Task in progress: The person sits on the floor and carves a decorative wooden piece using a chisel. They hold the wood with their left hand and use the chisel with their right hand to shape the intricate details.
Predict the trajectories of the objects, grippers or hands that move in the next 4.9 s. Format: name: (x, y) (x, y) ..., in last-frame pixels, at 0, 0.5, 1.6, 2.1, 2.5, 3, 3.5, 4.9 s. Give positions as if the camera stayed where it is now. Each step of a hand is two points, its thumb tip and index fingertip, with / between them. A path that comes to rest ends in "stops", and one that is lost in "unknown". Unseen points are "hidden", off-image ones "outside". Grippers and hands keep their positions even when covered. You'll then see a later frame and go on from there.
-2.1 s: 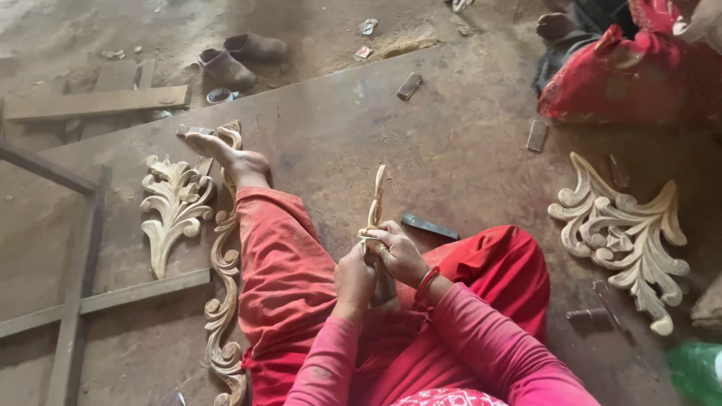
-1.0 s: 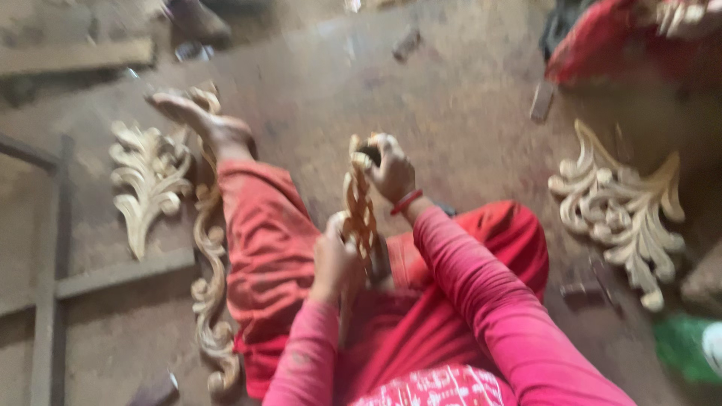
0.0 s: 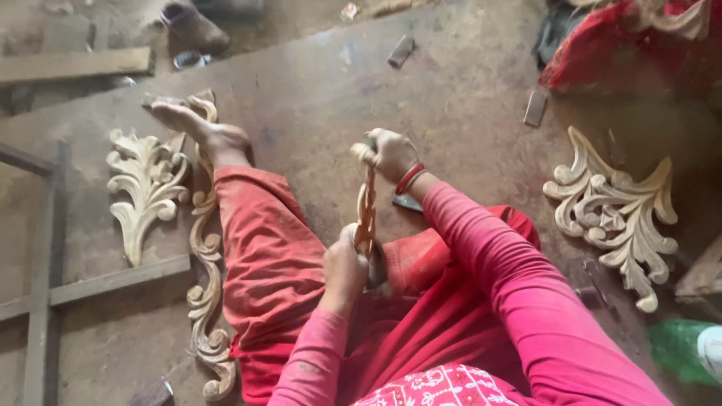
carved wooden openwork ornament: (365, 220) (367, 214) (369, 226) (367, 239) (366, 243) (365, 246) (368, 229) (346, 213)
dark folded sandpaper piece: (370, 145) (376, 145) (371, 165) (358, 156) (363, 166) (371, 180) (374, 156) (354, 145)
left hand: (359, 245)/(358, 228) (361, 247)/(359, 228) (362, 245)/(358, 229) (367, 232)/(360, 204) (360, 222)/(362, 204) (361, 223)/(360, 201) (363, 220)/(363, 193) (344, 212)/(338, 186)
right hand: (358, 150)/(370, 140) (371, 142)/(372, 154) (367, 134)/(364, 137) (363, 162)/(353, 155) (369, 169)/(360, 162) (379, 155)/(364, 160) (379, 144)/(360, 154) (336, 156)/(355, 142)

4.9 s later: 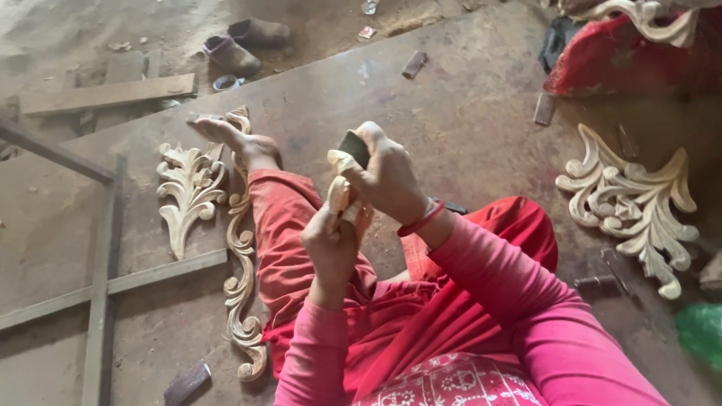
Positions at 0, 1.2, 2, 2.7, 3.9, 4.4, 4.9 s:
carved wooden openwork ornament: (349, 209) (332, 233) (355, 226) (350, 235) (358, 219) (359, 225) (361, 225)
dark folded sandpaper piece: (354, 148) (325, 208) (351, 172) (363, 198) (396, 184) (366, 182) (375, 185)
left hand: (347, 208)/(341, 184) (322, 234)/(323, 225) (348, 232)/(351, 214) (343, 230)/(343, 217) (345, 225)/(339, 214) (351, 231)/(353, 215) (357, 225)/(357, 214)
right hand: (337, 158)/(355, 146) (317, 209)/(317, 194) (339, 173)/(347, 165) (346, 194)/(356, 188) (381, 168)/(386, 167) (349, 194)/(367, 185) (358, 187)/(365, 175)

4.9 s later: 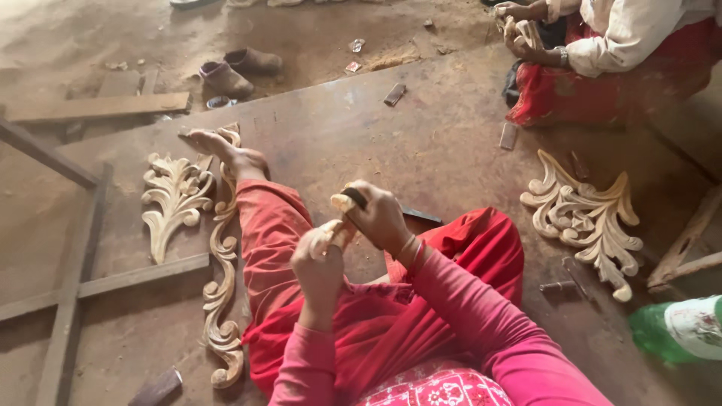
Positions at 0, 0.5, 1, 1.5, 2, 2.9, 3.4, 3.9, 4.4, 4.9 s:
carved wooden openwork ornament: (340, 235) (338, 235) (341, 230) (346, 231) (346, 230) (333, 231) (333, 231) (331, 239) stops
dark folded sandpaper piece: (354, 197) (356, 210) (358, 186) (376, 201) (377, 197) (344, 205) (353, 214) (354, 216) (345, 225) (353, 229)
left hand: (335, 234)/(336, 224) (332, 238)/(335, 224) (329, 245)/(334, 227) (331, 247)/(335, 231) (330, 243)/(331, 233) (326, 229)/(320, 222) (325, 229)/(319, 222) (319, 233)/(314, 226) (317, 237)/(313, 230) (318, 241)/(315, 233)
right hand: (338, 198)/(345, 189) (342, 199)/(350, 192) (343, 191)/(351, 194) (355, 190)/(358, 192) (358, 186)/(361, 185) (340, 201)/(350, 189) (347, 196)/(347, 189) (342, 201)/(333, 203) (342, 205)/(330, 198) (345, 213)/(335, 210)

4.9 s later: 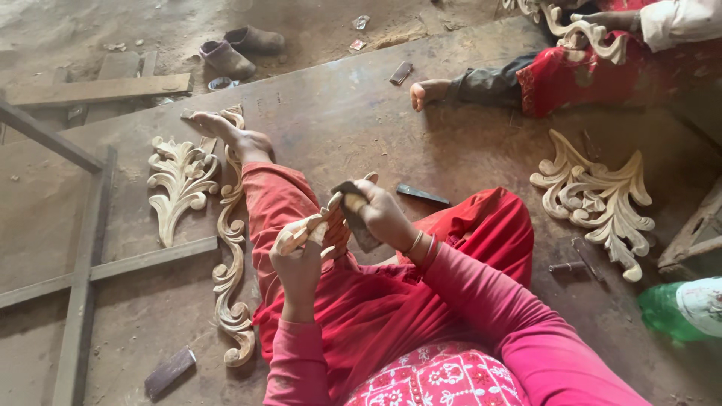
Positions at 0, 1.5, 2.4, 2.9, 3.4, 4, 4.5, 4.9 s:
carved wooden openwork ornament: (331, 228) (338, 228) (348, 219) (347, 224) (354, 232) (344, 228) (333, 230) (322, 225)
dark folded sandpaper piece: (355, 214) (357, 189) (373, 166) (372, 176) (385, 203) (377, 215) (372, 213) (380, 210)
left hand: (319, 226)/(316, 218) (325, 229)/(323, 220) (327, 229)/(326, 218) (329, 237)/(327, 229) (330, 250)/(330, 240) (317, 246)/(312, 237) (309, 244)/(304, 238) (302, 233)/(298, 228)
right hand: (347, 199)/(336, 195) (349, 192)/(356, 181) (364, 163)/(372, 156) (359, 174)/(373, 175) (369, 183)/(368, 195) (370, 180)/(360, 192) (370, 180)/(365, 190) (377, 190)/(375, 185)

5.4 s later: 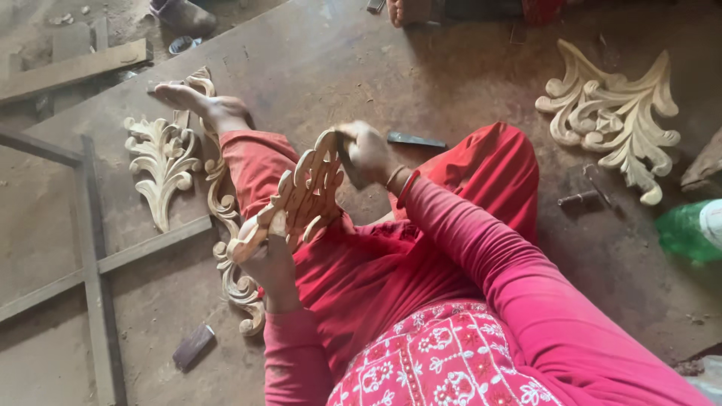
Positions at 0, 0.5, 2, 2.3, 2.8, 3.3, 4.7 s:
carved wooden openwork ornament: (301, 197) (297, 196) (303, 211) (283, 233) (268, 226) (277, 220) (291, 206)
dark folded sandpaper piece: (350, 160) (352, 160) (365, 182) (352, 190) (333, 187) (331, 190) (316, 160)
left hand: (275, 211)/(273, 207) (279, 213)/(274, 208) (274, 239)/(264, 234) (241, 271)/(231, 259) (231, 279)/(225, 264) (239, 264)/(209, 240) (263, 227)/(257, 207)
right hand: (342, 139)/(332, 130) (344, 144)/(337, 137) (351, 152)/(348, 167) (337, 156)/(337, 175) (327, 166)/(324, 172) (316, 166)/(318, 169) (319, 151)/(312, 139)

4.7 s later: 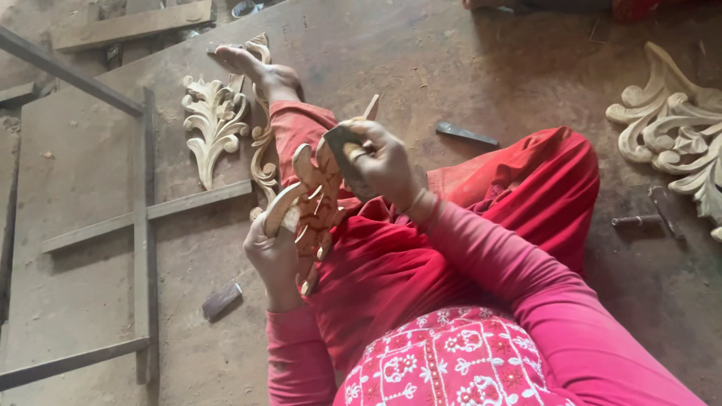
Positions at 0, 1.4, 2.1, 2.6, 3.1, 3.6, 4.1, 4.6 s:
carved wooden openwork ornament: (316, 201) (323, 193) (310, 199) (303, 198) (310, 199) (302, 195) (313, 183) (314, 183)
dark folded sandpaper piece: (347, 156) (343, 187) (330, 191) (339, 212) (332, 155) (351, 189) (332, 157) (339, 168)
left hand: (286, 219)/(282, 198) (303, 219)/(298, 198) (296, 204)/(293, 192) (277, 194)/(268, 187) (295, 195)/(287, 188) (278, 192)/(271, 189) (304, 192)/(286, 172) (300, 190)/(298, 183)
right hand: (351, 147)/(346, 133) (329, 166)/(303, 155) (324, 171)/(304, 156) (331, 193)/(309, 173) (330, 161)/(330, 133) (347, 188)/(353, 160) (335, 176)/(329, 143) (338, 143)/(318, 141)

